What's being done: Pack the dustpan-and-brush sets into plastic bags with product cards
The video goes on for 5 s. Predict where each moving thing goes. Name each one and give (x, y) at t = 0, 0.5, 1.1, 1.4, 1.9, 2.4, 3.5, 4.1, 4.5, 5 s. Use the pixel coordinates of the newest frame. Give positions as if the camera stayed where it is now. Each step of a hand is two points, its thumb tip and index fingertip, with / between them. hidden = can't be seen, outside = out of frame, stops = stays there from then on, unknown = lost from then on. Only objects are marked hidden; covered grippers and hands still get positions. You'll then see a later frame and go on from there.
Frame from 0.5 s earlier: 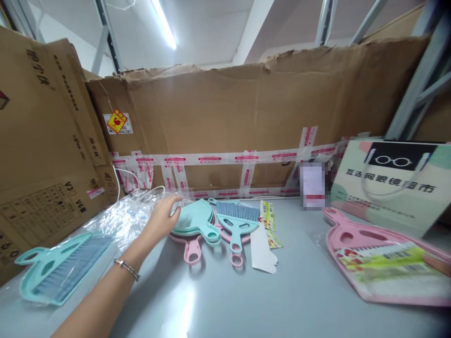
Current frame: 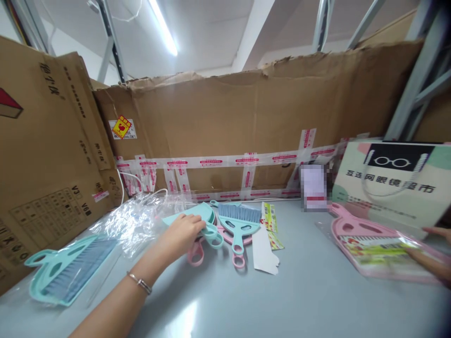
teal dustpan: (194, 216) (191, 217) (204, 276) (220, 278) (211, 271) (211, 267) (236, 274) (227, 260) (219, 252) (219, 252)
teal brush with blue bristles: (238, 222) (238, 222) (238, 222) (238, 222) (236, 221) (241, 204) (235, 262) (225, 253) (217, 245) (218, 245)
green-yellow product card with white back: (264, 252) (264, 252) (264, 252) (264, 252) (264, 252) (264, 252) (264, 252) (264, 252) (265, 253) (257, 245)
left hand: (197, 231)/(201, 236) (166, 205)/(158, 204) (183, 216)/(182, 218) (207, 224)/(215, 220) (202, 239)/(205, 235) (202, 235)/(204, 231) (230, 234)/(230, 226) (222, 227)/(224, 224) (213, 221)/(214, 221) (211, 221)/(213, 223)

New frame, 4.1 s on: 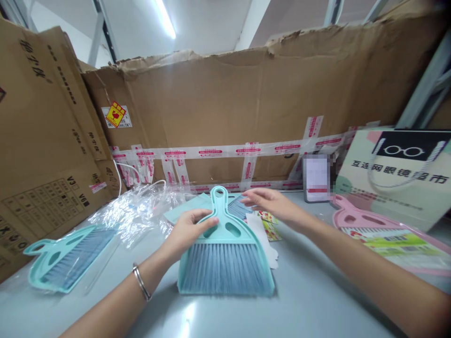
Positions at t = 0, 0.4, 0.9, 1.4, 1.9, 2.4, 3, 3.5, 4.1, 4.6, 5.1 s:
teal dustpan: (224, 252) (216, 244) (216, 244) (219, 235) (230, 233) (232, 214) (254, 211) (266, 197) (246, 222) (236, 244) (242, 236)
teal brush with blue bristles: (223, 244) (215, 236) (215, 236) (218, 227) (229, 221) (226, 200) (247, 199) (260, 186) (238, 210) (225, 229) (235, 216)
green-yellow product card with white back: (265, 241) (264, 244) (256, 236) (304, 196) (235, 246) (236, 218) (258, 211) (273, 197) (253, 219) (244, 239) (250, 231)
clear plastic bag: hidden hidden hidden hidden hidden hidden hidden hidden (157, 203) (192, 193) (220, 195)
left hand: (220, 218)/(222, 216) (211, 212)/(212, 212) (209, 212)/(211, 214) (207, 209)/(212, 215) (228, 233)/(225, 215) (222, 221)/(214, 201) (184, 218)/(178, 210) (191, 228)/(194, 236) (185, 221)/(181, 222) (196, 202)/(196, 206) (222, 226)/(225, 229)
right hand: (246, 198)/(243, 202) (281, 238)/(251, 229) (263, 234)/(250, 235) (291, 193)/(293, 192) (244, 238)/(245, 237) (248, 221)/(241, 215) (255, 216)/(255, 207) (269, 205)/(269, 195) (254, 221)/(251, 216) (247, 236)/(240, 230) (248, 231)/(242, 220)

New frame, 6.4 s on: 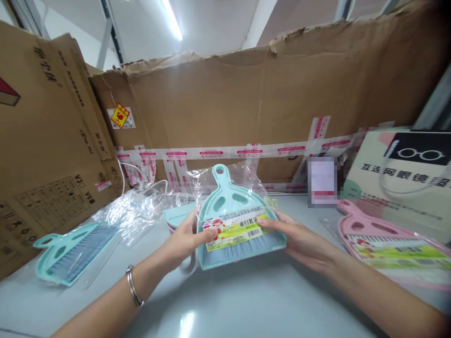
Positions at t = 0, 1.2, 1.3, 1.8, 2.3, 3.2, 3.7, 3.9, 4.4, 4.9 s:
teal dustpan: (236, 223) (236, 202) (238, 197) (228, 200) (232, 203) hidden hidden hidden (406, 259) (406, 259)
teal brush with blue bristles: (232, 207) (233, 195) (235, 189) (226, 190) (232, 195) hidden hidden hidden (394, 239) (394, 239)
green-yellow product card with white back: (237, 228) (240, 205) (242, 199) (233, 204) (235, 216) hidden hidden hidden hidden (426, 269)
clear plastic bag: (229, 195) (235, 209) (236, 203) (229, 202) (232, 204) hidden hidden hidden (407, 262) (407, 262)
teal dustpan: (179, 215) (179, 215) (179, 215) (179, 215) (179, 215) (179, 215) (179, 215) (183, 218) (175, 220) (223, 292)
left hand: (221, 231)/(219, 209) (207, 210)/(213, 224) (198, 206)/(202, 199) (214, 221)/(206, 213) (210, 220)/(200, 195) (201, 208)/(202, 195) (180, 204)/(184, 202) (187, 233)/(194, 236) (165, 219)/(173, 222) (200, 227)/(214, 220)
right hand: (256, 220)/(251, 211) (260, 217)/(261, 220) (263, 214)/(265, 217) (260, 218)/(254, 213) (257, 215)/(254, 204) unknown

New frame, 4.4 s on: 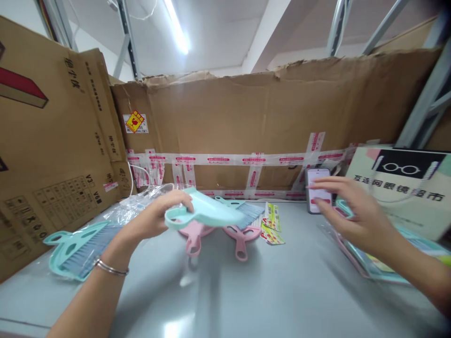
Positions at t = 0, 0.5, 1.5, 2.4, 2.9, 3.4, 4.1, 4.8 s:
teal dustpan: (210, 209) (252, 265) (233, 264) (230, 264) (253, 271) (254, 266) (250, 259) (250, 258)
teal brush with blue bristles: (245, 212) (245, 212) (229, 203) (279, 233) (247, 255) (246, 256) (242, 249) (242, 249)
left hand: (186, 214)/(193, 218) (221, 221)/(230, 217) (233, 242)/(239, 241) (228, 222)/(234, 223) (240, 229)/(241, 233) (240, 230)/(240, 235) (236, 231)/(236, 222) (236, 230)/(236, 222)
right hand: (315, 201)/(307, 190) (240, 233)/(237, 234) (231, 202)/(232, 198) (278, 196)/(279, 205) (250, 228)/(255, 231) (238, 224)/(233, 228) (277, 212)/(279, 210) (271, 212)/(272, 211)

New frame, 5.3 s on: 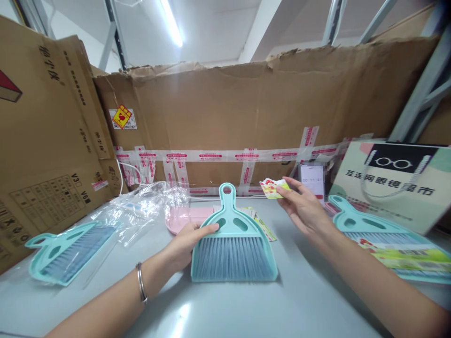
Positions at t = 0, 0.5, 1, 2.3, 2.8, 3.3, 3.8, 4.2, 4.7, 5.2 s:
teal dustpan: (233, 244) (229, 240) (234, 241) (236, 230) (234, 238) (231, 240) (240, 230) (243, 216) (231, 219) (230, 225)
teal brush with blue bristles: (231, 237) (225, 229) (227, 224) (229, 216) (226, 223) (222, 224) (232, 212) (237, 202) (226, 205) (226, 210)
green-yellow product card with white back: (275, 188) (249, 223) (231, 250) (237, 232) (236, 238) (234, 238) (242, 228) (249, 216) (232, 220) (225, 217)
clear plastic bag: (155, 205) (155, 205) (155, 205) (153, 206) (157, 202) (192, 193) (222, 193) (227, 192) (225, 197) (226, 212)
left hand: (220, 225)/(222, 229) (214, 218)/(220, 220) (213, 214)/(228, 224) (187, 207)/(185, 204) (175, 208)/(172, 203) (182, 201)/(189, 197) (220, 229)/(228, 231) (196, 203)/(188, 192) (221, 227)/(217, 213) (214, 223)/(214, 218)
right hand: (277, 188)/(284, 180) (245, 218)/(252, 214) (227, 258)/(233, 238) (239, 235)/(239, 228) (236, 239)/(238, 231) (237, 239)/(235, 233) (240, 232)/(238, 223) (249, 223)/(247, 212) (252, 212)/(253, 213) (247, 219)/(242, 217)

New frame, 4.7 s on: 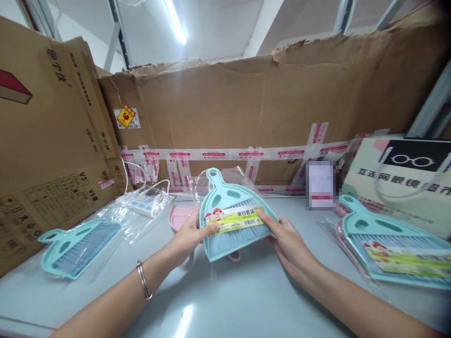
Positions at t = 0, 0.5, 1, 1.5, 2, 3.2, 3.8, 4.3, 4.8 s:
teal dustpan: (234, 218) (233, 224) (231, 207) (237, 192) (229, 197) (233, 204) (233, 203) (233, 199) (233, 191)
teal brush with blue bristles: (229, 204) (228, 209) (228, 198) (234, 182) (226, 187) (231, 196) (232, 195) (233, 192) (232, 185)
green-yellow product card with white back: (235, 220) (227, 216) (227, 198) (238, 195) (231, 198) (224, 207) (216, 197) (219, 190) (219, 184)
clear plastic bag: (227, 195) (228, 211) (229, 205) (235, 200) (228, 199) (234, 215) (233, 216) (233, 209) (233, 195)
left hand: (223, 226)/(219, 211) (216, 222)/(216, 217) (215, 224)/(216, 208) (211, 218)/(206, 187) (208, 208)/(208, 209) (218, 215)/(208, 197) (213, 212)/(201, 197) (203, 225)/(213, 201) (211, 212)/(202, 190)
right hand: (255, 212)/(257, 212) (251, 219)/(245, 216) (251, 217)/(250, 217) (262, 203)/(267, 216) (257, 237)/(257, 190) (256, 213)/(246, 207) (251, 220)/(246, 204) (266, 208)/(252, 198) (259, 211)/(275, 184)

